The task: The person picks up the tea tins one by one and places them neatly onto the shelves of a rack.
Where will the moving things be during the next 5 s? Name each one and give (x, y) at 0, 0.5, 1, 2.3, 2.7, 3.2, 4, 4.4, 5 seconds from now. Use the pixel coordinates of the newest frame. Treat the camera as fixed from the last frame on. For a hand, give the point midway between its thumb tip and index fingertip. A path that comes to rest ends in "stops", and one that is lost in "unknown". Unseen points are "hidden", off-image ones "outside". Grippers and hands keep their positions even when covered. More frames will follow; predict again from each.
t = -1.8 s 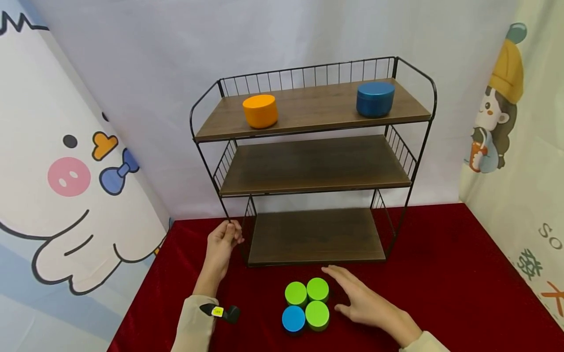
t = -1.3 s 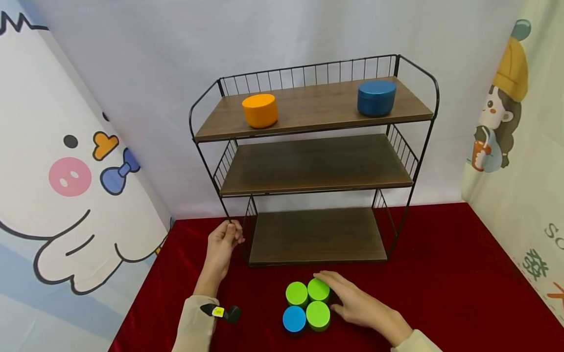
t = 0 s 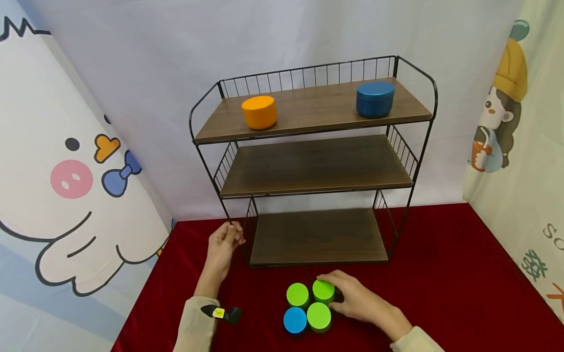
round green tea tin: (323, 290) (334, 285) (339, 276) (348, 238) (351, 224) (356, 206) (369, 184) (372, 178) (371, 172)
right hand: (317, 283) (327, 277) (332, 271) (342, 237) (344, 225) (349, 208) (361, 187) (363, 180) (363, 175)

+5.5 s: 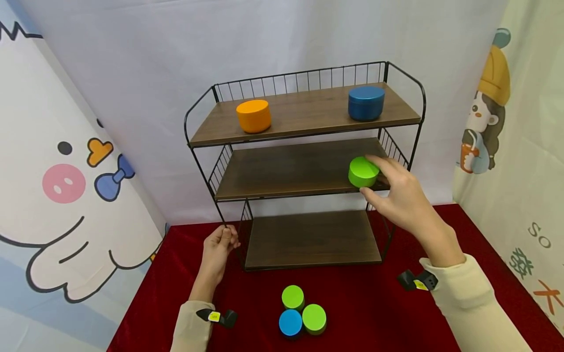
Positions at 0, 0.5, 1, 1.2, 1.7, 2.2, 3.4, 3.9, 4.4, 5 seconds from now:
right hand: (356, 174) (356, 175) (356, 173) (357, 173) (358, 172) (360, 170) (358, 196) (343, 215) (337, 232) (325, 261)

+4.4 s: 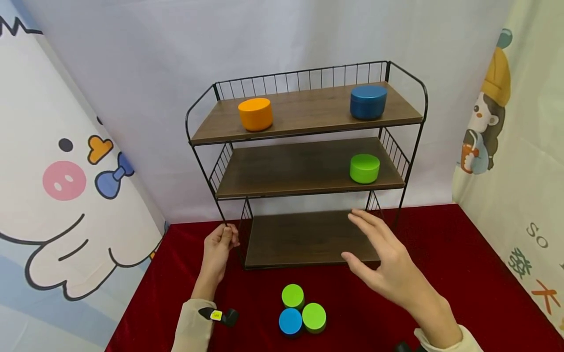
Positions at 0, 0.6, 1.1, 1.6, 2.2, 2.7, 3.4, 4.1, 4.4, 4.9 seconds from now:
right hand: (338, 232) (326, 261) (321, 272) (314, 285) (308, 299) (305, 307) stops

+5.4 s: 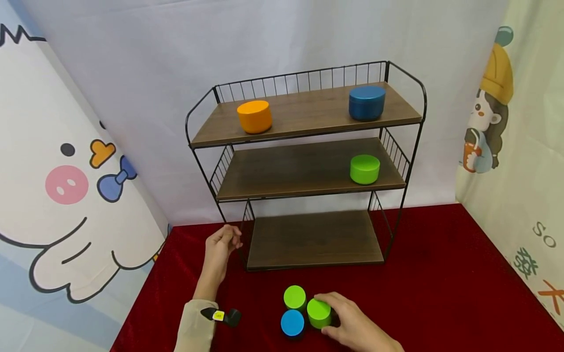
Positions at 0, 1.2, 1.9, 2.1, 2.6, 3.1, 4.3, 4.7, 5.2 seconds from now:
round green tea tin: (319, 312) (326, 290) (319, 280) (317, 278) (314, 266) (305, 253) (293, 229) (286, 220) (280, 205)
right hand: (311, 305) (319, 284) (313, 275) (310, 272) (307, 262) (299, 251) (288, 228) (281, 219) (276, 206)

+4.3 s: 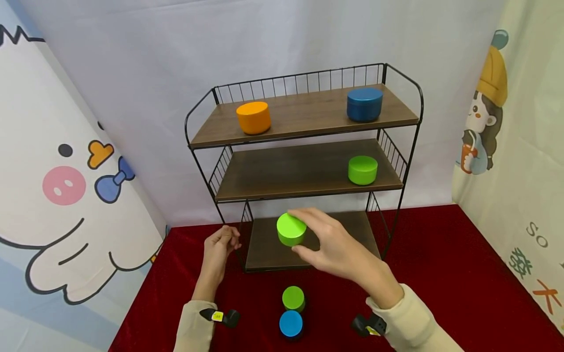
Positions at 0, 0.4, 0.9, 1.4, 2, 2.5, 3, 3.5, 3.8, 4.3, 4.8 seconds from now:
round green tea tin: (292, 229) (285, 220) (279, 206) (273, 195) (264, 185) (264, 181) stops
right hand: (286, 229) (280, 220) (275, 206) (269, 196) (261, 186) (260, 181) (260, 179) (261, 178) (262, 177) (265, 177) (276, 184)

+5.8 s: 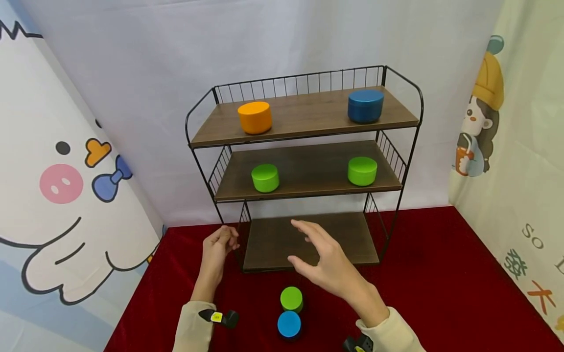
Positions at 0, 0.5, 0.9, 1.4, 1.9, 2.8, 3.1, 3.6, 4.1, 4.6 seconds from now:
right hand: (287, 237) (296, 262) (303, 273) (306, 277) (301, 278) (291, 281) (289, 285) (285, 291) stops

